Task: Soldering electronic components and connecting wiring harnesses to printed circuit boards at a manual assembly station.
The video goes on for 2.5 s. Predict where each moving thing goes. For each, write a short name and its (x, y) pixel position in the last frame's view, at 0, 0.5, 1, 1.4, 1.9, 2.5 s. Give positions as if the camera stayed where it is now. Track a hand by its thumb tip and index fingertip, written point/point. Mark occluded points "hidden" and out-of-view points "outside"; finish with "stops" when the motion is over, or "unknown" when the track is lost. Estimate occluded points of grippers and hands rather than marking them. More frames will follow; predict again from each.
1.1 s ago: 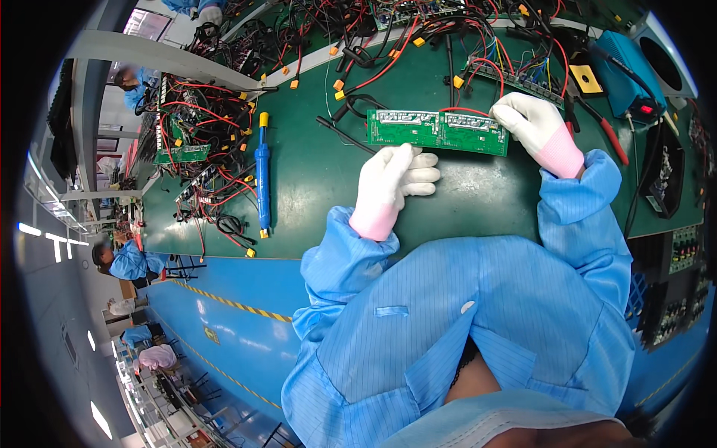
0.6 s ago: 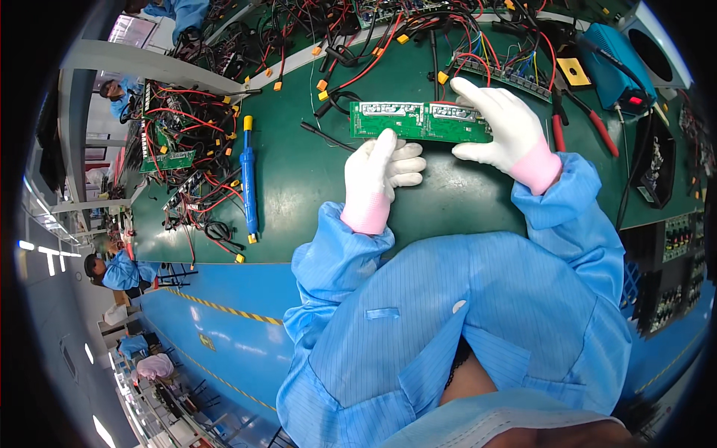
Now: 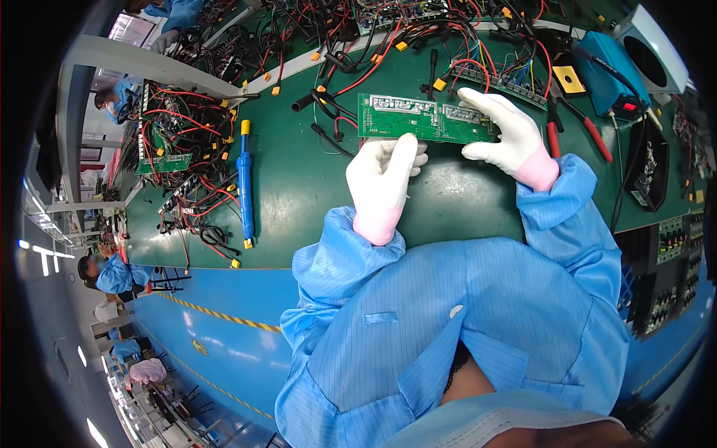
green circuit board with attached wires: (429, 120) (444, 71) (442, 78) (430, 99) (423, 102) (423, 120)
left hand: (408, 140)/(407, 144) (438, 136)/(433, 118) (439, 119)/(439, 124) (435, 124)/(425, 143) (430, 131)/(425, 140) (432, 152)/(433, 129)
right hand: (465, 153)/(461, 92) (478, 120)/(472, 77) (479, 131)/(476, 78) (468, 145)/(465, 90) (467, 150)/(457, 105) (467, 145)/(453, 94)

